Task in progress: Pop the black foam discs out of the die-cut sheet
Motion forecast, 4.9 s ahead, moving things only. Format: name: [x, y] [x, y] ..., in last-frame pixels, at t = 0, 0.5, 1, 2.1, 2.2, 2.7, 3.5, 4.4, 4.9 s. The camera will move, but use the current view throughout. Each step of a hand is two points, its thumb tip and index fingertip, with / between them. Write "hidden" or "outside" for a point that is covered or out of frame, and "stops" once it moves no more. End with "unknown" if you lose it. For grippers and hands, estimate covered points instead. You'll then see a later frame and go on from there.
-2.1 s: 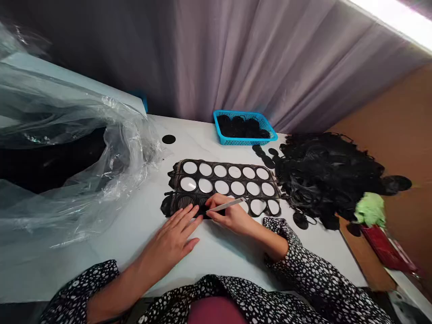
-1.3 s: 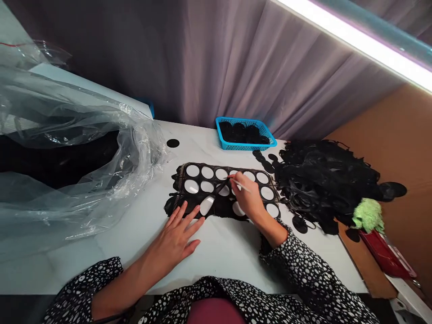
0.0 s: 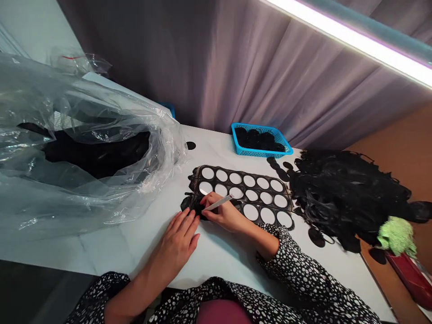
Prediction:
metal tweezers: [217, 203] [230, 189] [367, 208] [294, 235] [332, 205] [305, 198] [345, 180] [297, 208] [313, 178]
black die-cut sheet: [236, 195] [241, 195] [242, 189] [238, 187] stops
black foam disc: [200, 207] [219, 183] hidden hidden hidden hidden hidden hidden hidden
bunch of thin black rings: hidden hidden hidden hidden hidden hidden [312, 170] [286, 195] [293, 173]
left hand: [197, 232]/[201, 219] [197, 232]/[202, 219] [217, 200]/[217, 199] [268, 226]/[282, 219] [268, 227]/[283, 220] [272, 213]/[277, 201] [284, 225]/[294, 211] [275, 214]/[280, 202] [280, 210]/[280, 193]
right hand: [203, 210]/[211, 213] [228, 186]/[221, 187] [345, 196]/[344, 202] [293, 214]/[289, 214] [327, 198]/[320, 197] [285, 197]/[288, 202] [326, 168]/[331, 175] [285, 202]/[284, 206] [296, 176]/[299, 181]

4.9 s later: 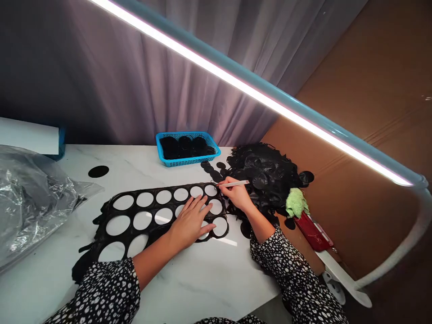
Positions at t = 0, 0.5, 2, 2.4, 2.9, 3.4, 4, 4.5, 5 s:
metal tweezers: [234, 184] [230, 187] [230, 172] [214, 192] [213, 195] [211, 190] [220, 206] [237, 192] [219, 218]
bunch of thin black rings: [218, 184] [213, 189] [214, 178] [198, 193] [196, 193] [203, 183] [201, 208] [216, 193] [202, 210]
left hand: [214, 226]/[213, 207] [212, 226]/[212, 206] [201, 218]/[198, 201] [196, 220]/[196, 203] [195, 220]/[195, 203] [195, 221]/[195, 203] [193, 241]/[199, 223] stops
right hand: [221, 185]/[225, 190] [214, 189]/[218, 193] [213, 177]/[221, 177] [197, 199]/[205, 199] [197, 200]/[204, 201] [210, 185]/[208, 188] [202, 214]/[210, 215] [218, 190]/[228, 193] [203, 220]/[209, 223]

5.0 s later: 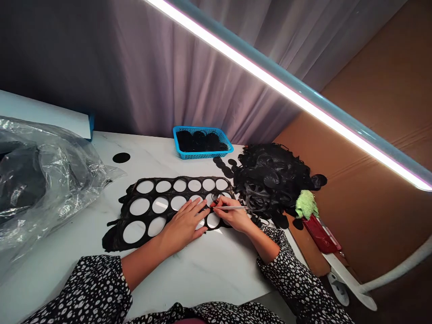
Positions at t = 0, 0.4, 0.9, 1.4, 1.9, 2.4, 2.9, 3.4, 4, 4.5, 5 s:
metal tweezers: [230, 208] [225, 216] [250, 207] [233, 232] [234, 230] [275, 207] [282, 199] [256, 204] [231, 216] [216, 233] [240, 190]
bunch of thin black rings: [215, 200] [212, 198] [226, 201] [215, 219] [220, 216] [244, 202] [253, 200] [229, 196] [207, 219] [200, 224] [229, 187]
left hand: [205, 226]/[212, 211] [204, 226]/[210, 212] [204, 245]/[213, 232] [203, 245]/[212, 230] [202, 243]/[212, 232] [229, 233]/[235, 233] [249, 222]/[249, 224] [222, 193]/[222, 177] [186, 242]/[196, 233] [185, 248]/[197, 234] [185, 252]/[195, 237]
right hand: [215, 209]/[220, 212] [220, 201]/[219, 205] [228, 208]/[236, 212] [216, 230]/[222, 234] [228, 215]/[223, 214] [252, 201]/[259, 206] [256, 197]/[263, 202] [241, 209]/[246, 207] [209, 218]/[217, 221] [200, 233]/[205, 237] [230, 188]/[234, 193]

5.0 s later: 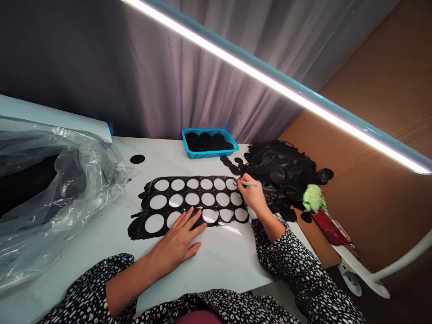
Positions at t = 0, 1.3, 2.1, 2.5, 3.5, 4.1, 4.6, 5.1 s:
metal tweezers: [248, 184] [246, 170] [220, 188] [236, 162] [206, 184] [204, 188] [225, 160] [215, 179]
bunch of thin black rings: [238, 182] [235, 169] [208, 184] [231, 161] [191, 184] [190, 185] [217, 161] [210, 179]
left hand: [199, 240]/[208, 227] [201, 223]/[207, 210] [205, 207]/[206, 194] [204, 208]/[206, 194] [191, 208]/[190, 194] [190, 209]/[190, 195] [191, 208]/[191, 195] [182, 202]/[186, 193]
right hand: [238, 182]/[242, 187] [234, 169]/[240, 173] [208, 189]/[214, 192] [232, 165]/[231, 168] [192, 190]/[198, 191] [193, 191]/[197, 193] [220, 160]/[219, 164] [211, 176]/[217, 178]

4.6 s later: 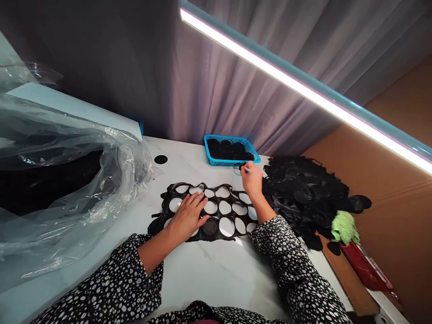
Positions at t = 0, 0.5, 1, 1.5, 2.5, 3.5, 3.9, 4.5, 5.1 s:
metal tweezers: [247, 169] [237, 188] [227, 213] [221, 230] [250, 186] [209, 211] [229, 175] [222, 176] [213, 193]
bunch of thin black rings: [239, 169] [232, 187] [213, 208] [210, 206] [231, 189] [199, 199] [224, 170] [214, 179] [202, 188]
left hand: [209, 214]/[209, 201] [201, 206]/[206, 198] [203, 234]/[208, 216] [202, 234]/[208, 217] [189, 230]/[194, 218] [189, 235]/[192, 217] [187, 235]/[191, 218] [193, 216]/[195, 201] [194, 217]/[197, 201]
right hand: [241, 168]/[241, 172] [233, 185]/[239, 187] [212, 215]/[218, 218] [213, 215]/[214, 221] [232, 185]/[241, 186] [195, 216]/[198, 218] [221, 176]/[222, 179] [218, 173]/[221, 174] [198, 197]/[203, 200]

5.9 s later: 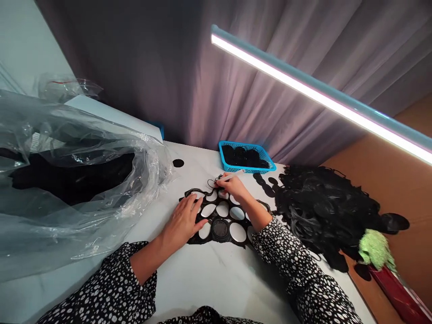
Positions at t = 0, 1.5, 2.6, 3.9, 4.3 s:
metal tweezers: [229, 176] [210, 195] [213, 203] [219, 207] [211, 233]
bunch of thin black rings: [216, 182] [198, 191] [196, 203] [197, 212] [189, 228]
left hand: [206, 217]/[205, 201] [196, 218]/[196, 203] [187, 233]/[191, 220] [184, 258]/[189, 244] [184, 261]/[188, 246]
right hand: [217, 181]/[222, 182] [199, 200]/[203, 201] [197, 212]/[204, 211] [200, 219]/[208, 217] [193, 242]/[199, 242]

